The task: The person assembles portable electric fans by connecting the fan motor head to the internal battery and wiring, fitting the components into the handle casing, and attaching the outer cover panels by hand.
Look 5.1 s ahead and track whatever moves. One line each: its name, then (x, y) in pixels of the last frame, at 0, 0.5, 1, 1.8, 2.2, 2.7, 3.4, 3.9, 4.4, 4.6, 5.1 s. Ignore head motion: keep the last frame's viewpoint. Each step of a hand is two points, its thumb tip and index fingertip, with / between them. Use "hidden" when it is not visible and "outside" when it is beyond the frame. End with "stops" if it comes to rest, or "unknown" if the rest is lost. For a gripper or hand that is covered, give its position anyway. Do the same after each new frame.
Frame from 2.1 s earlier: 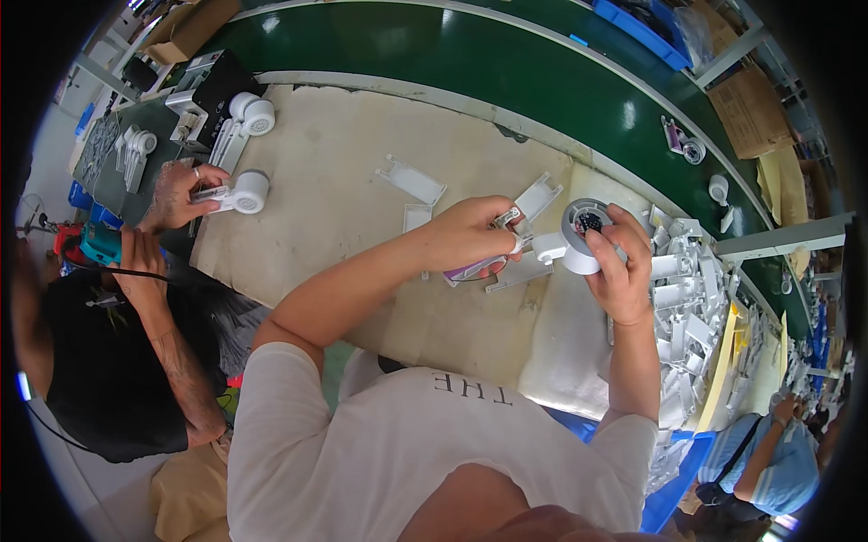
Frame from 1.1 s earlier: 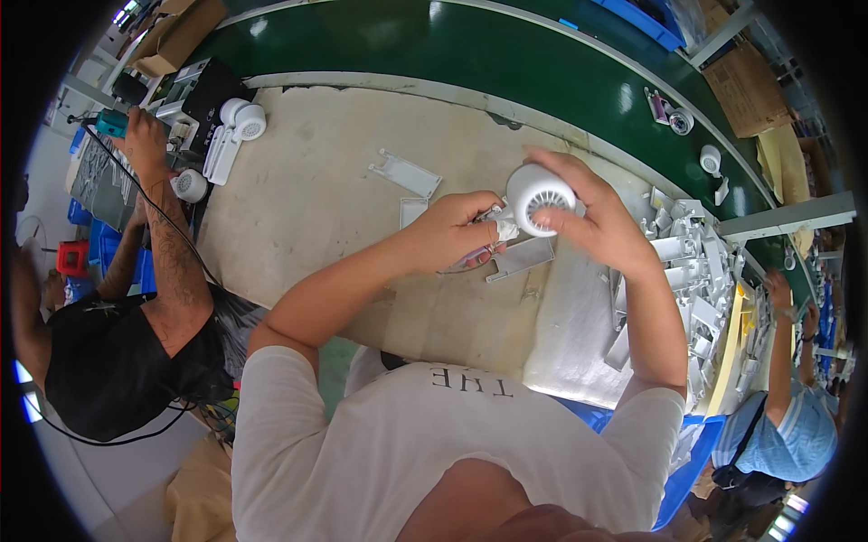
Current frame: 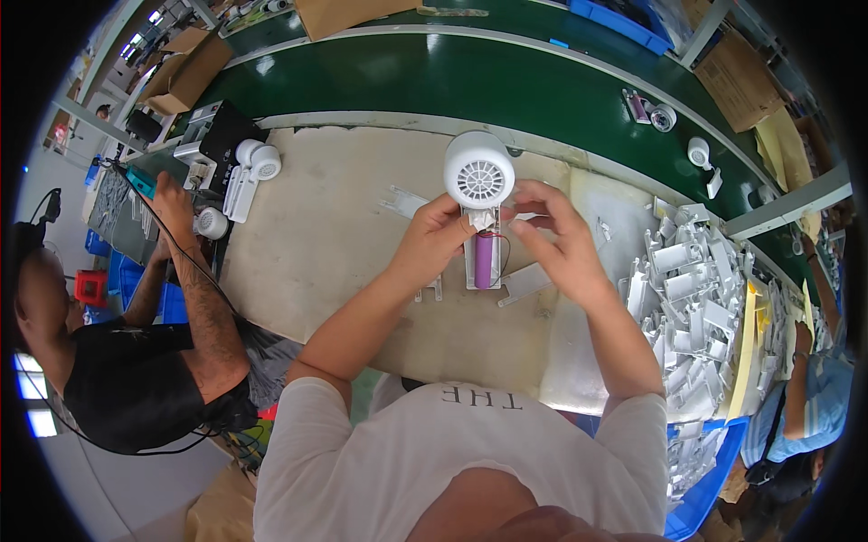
white handheld fan with purple battery: (480, 210) (451, 173) (447, 183) (450, 200) (444, 198) (419, 197) (402, 171) (285, 180) stops
white handheld fan with purple battery: (648, 111) (648, 111) (648, 111) (648, 111) (648, 111) (648, 111) (648, 111) (592, 82) (562, 80) (522, 104) (488, 204)
white plastic handle cover: (525, 282) (512, 279) (556, 243) (496, 220) (486, 218) (466, 225) (436, 201) hidden hidden hidden hidden
left hand: (479, 215)/(490, 199) (446, 178)/(462, 159) (439, 183)/(458, 169) (450, 206)/(458, 178) (456, 209)/(444, 180) (422, 206)/(426, 173) (401, 170)/(408, 156) (281, 200)/(264, 187) (416, 162)/(431, 162) (448, 131)/(473, 140) (473, 171)/(503, 181)
right hand: (524, 231)/(525, 196) (536, 293)/(517, 260) (548, 270)/(553, 228) (498, 241)/(497, 185) (486, 235)/(489, 178) (488, 240)/(504, 235) (469, 233)/(473, 229) (563, 95)/(573, 99) (547, 100)/(550, 107) (535, 137)/(534, 137) (521, 246)/(555, 179)

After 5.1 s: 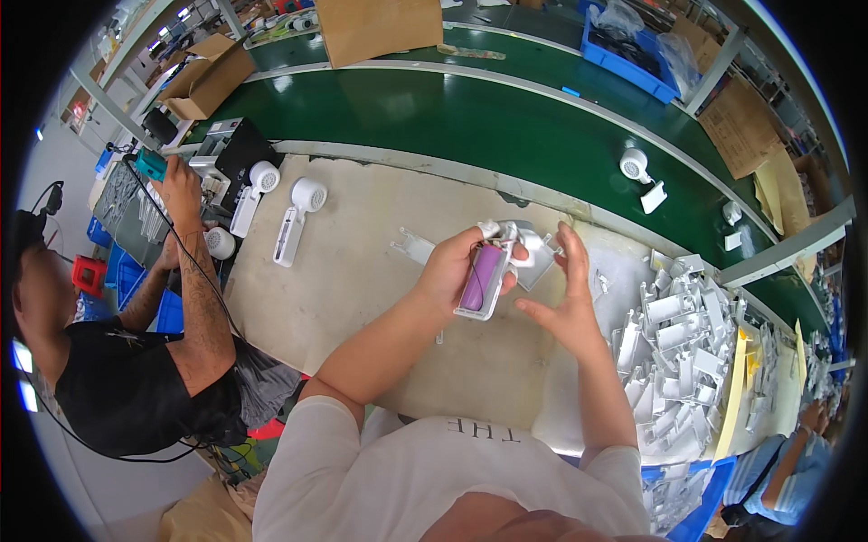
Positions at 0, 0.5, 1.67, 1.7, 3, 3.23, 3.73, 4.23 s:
white handheld fan with purple battery: (496, 266) (522, 290) (474, 250) (473, 245) (457, 240) (453, 242) (435, 245) (324, 212)
white handheld fan with purple battery: (643, 178) (643, 178) (643, 178) (643, 178) (643, 178) (643, 178) (643, 178) (574, 139)
white plastic handle cover: (537, 271) (537, 271) (537, 271) (530, 264) (487, 259) (486, 263) (479, 286) hidden
left hand: (482, 226)/(510, 237) (502, 289)/(510, 284) (482, 258)/(497, 251) (478, 251)/(495, 244) (466, 247)/(472, 227) (474, 250)/(470, 227) (430, 264)/(433, 220) (319, 235)/(309, 217)
right hand: (522, 298)/(559, 237) (575, 293)/(577, 262) (552, 248)/(582, 227) (540, 250)/(576, 222) (493, 277)/(494, 218) (484, 266)/(493, 213) (491, 307)/(522, 295) (562, 159)/(593, 154)

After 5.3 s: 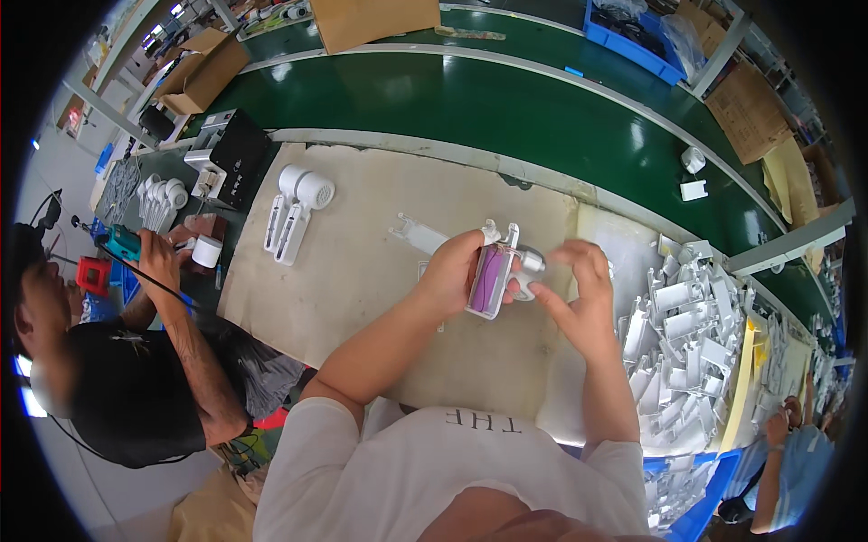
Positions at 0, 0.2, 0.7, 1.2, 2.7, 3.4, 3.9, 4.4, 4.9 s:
white handheld fan with purple battery: (505, 268) (514, 283) (529, 278) (543, 284) (436, 235) (508, 293) (514, 299) (509, 278) (500, 275)
white plastic handle cover: (420, 236) (420, 236) (420, 236) (420, 236) (507, 197) (553, 323) (547, 334) (537, 271) (528, 256)
left hand: (488, 231)/(512, 243) (494, 240)/(524, 251) (496, 258)/(511, 256) (511, 289)/(513, 278) (423, 237)/(439, 240) (467, 295)/(478, 292) (475, 307)/(482, 298) (471, 297)/(469, 279) (463, 301)/(470, 278)
right hand: (532, 288)/(547, 262) (524, 311)/(547, 245) (582, 284)/(586, 261) (596, 280)/(586, 259) (514, 180)/(493, 172) (565, 283)/(558, 286) (567, 289)/(560, 297) (529, 299)/(527, 228) (516, 288)/(518, 225)

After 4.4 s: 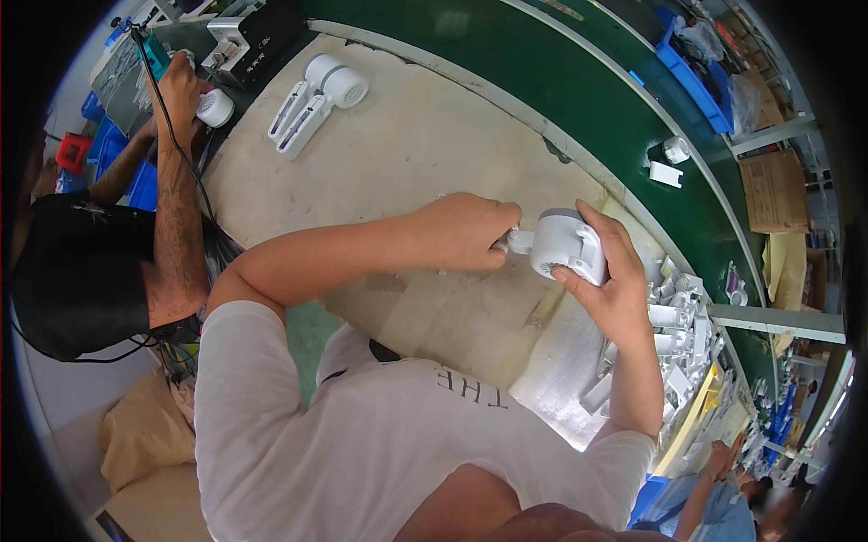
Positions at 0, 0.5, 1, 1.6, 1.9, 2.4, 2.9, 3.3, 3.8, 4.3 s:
white handheld fan with purple battery: (537, 244) (528, 237) (504, 171) (499, 160) (503, 162) (502, 168) (530, 242) (556, 229) (552, 250) (553, 257)
white plastic handle cover: (593, 255) (585, 236) (613, 223) (528, 196) (571, 219) (555, 231) (583, 252) (566, 295) (635, 276) (631, 288)
left hand: (493, 250)/(495, 231) (484, 252)/(495, 230) (501, 174)/(515, 171) (497, 175)/(511, 156) (490, 165)/(519, 152) (488, 172)/(517, 152) (496, 247)/(500, 223) (531, 237)/(529, 216) (521, 243)/(531, 241) (523, 258)/(529, 253)
right hand: (557, 273)/(583, 205) (549, 259)/(569, 198) (619, 206)/(606, 175) (523, 219)/(555, 166) (550, 233)/(593, 186) (540, 244)/(583, 200) (547, 282)/(574, 215) (598, 255)/(575, 226) (580, 284)/(627, 227) (582, 287)/(620, 237)

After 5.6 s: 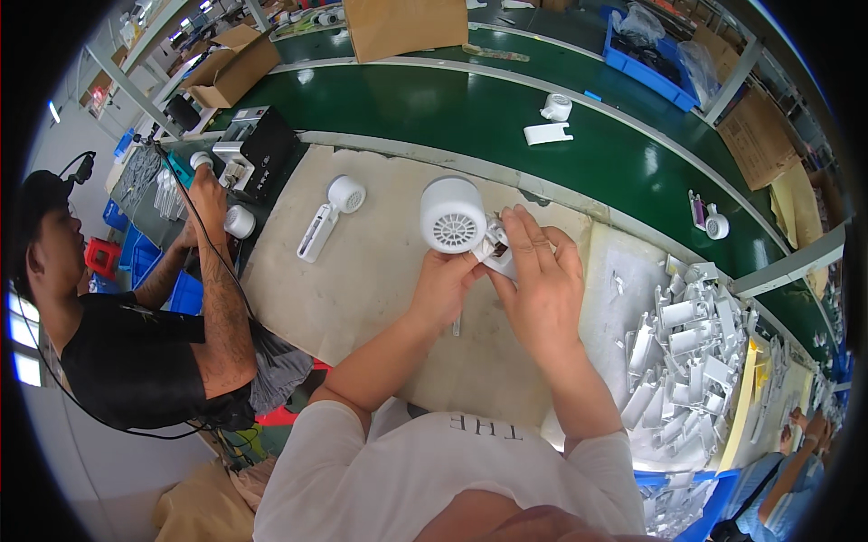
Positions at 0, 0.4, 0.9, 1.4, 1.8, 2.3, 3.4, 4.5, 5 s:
white handheld fan with purple battery: (472, 232) (462, 235) (454, 231) (348, 207) (340, 215) stops
white handheld fan with teal battery: (552, 119) (552, 119) (552, 119) (552, 119) (517, 94) (448, 214) (502, 298) (410, 207) (422, 200)
white plastic handle cover: (456, 322) (456, 322) (456, 322) (456, 322) (456, 322) (456, 322) (456, 322) (443, 312) (480, 308)
left hand: (477, 244)/(483, 223) (478, 248)/(479, 220) (467, 235)/(468, 202) (351, 227)/(343, 210) (388, 232)/(382, 206) (494, 225)/(517, 234) (517, 316)/(520, 298) (421, 199)/(441, 196) (422, 202)/(438, 187)
right hand: (503, 274)/(512, 215) (505, 268)/(526, 212) (497, 280)/(520, 280) (530, 187)/(521, 171) (516, 139)/(507, 119) (511, 288)/(491, 280) (588, 305)/(590, 274) (463, 313)/(430, 303) (493, 316)/(482, 287)

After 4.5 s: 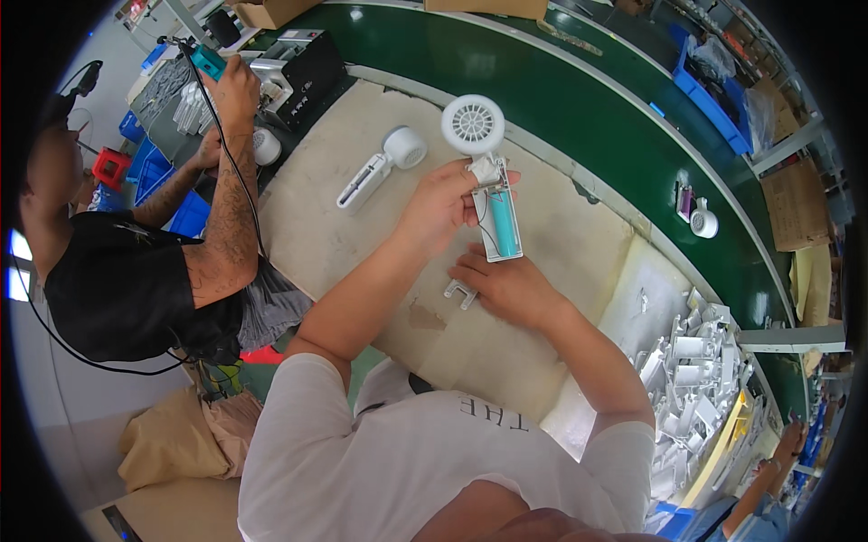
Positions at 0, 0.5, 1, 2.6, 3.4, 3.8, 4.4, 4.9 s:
white handheld fan with teal battery: (486, 169) (486, 166) (507, 182) (481, 174) (398, 177) stops
white handheld fan with purple battery: (696, 211) (696, 211) (696, 211) (696, 211) (659, 177) (592, 266) (589, 303) (588, 305)
white plastic handle cover: (465, 283) (508, 287) (557, 266) (513, 218) hidden hidden hidden hidden
left hand: (481, 162)/(500, 165) (478, 165)/(495, 154) (506, 193)/(517, 173) (490, 184)/(492, 168) (497, 192)/(508, 180) (551, 226)/(577, 249) (554, 307)/(560, 301) (549, 313)/(554, 295)
right hand: (487, 289)/(457, 272) (517, 299)/(515, 268) (529, 279)/(552, 229) (529, 234)/(537, 233) (649, 213)/(666, 170) (612, 298)/(632, 235) (628, 307)/(612, 296) (603, 338)/(611, 283)

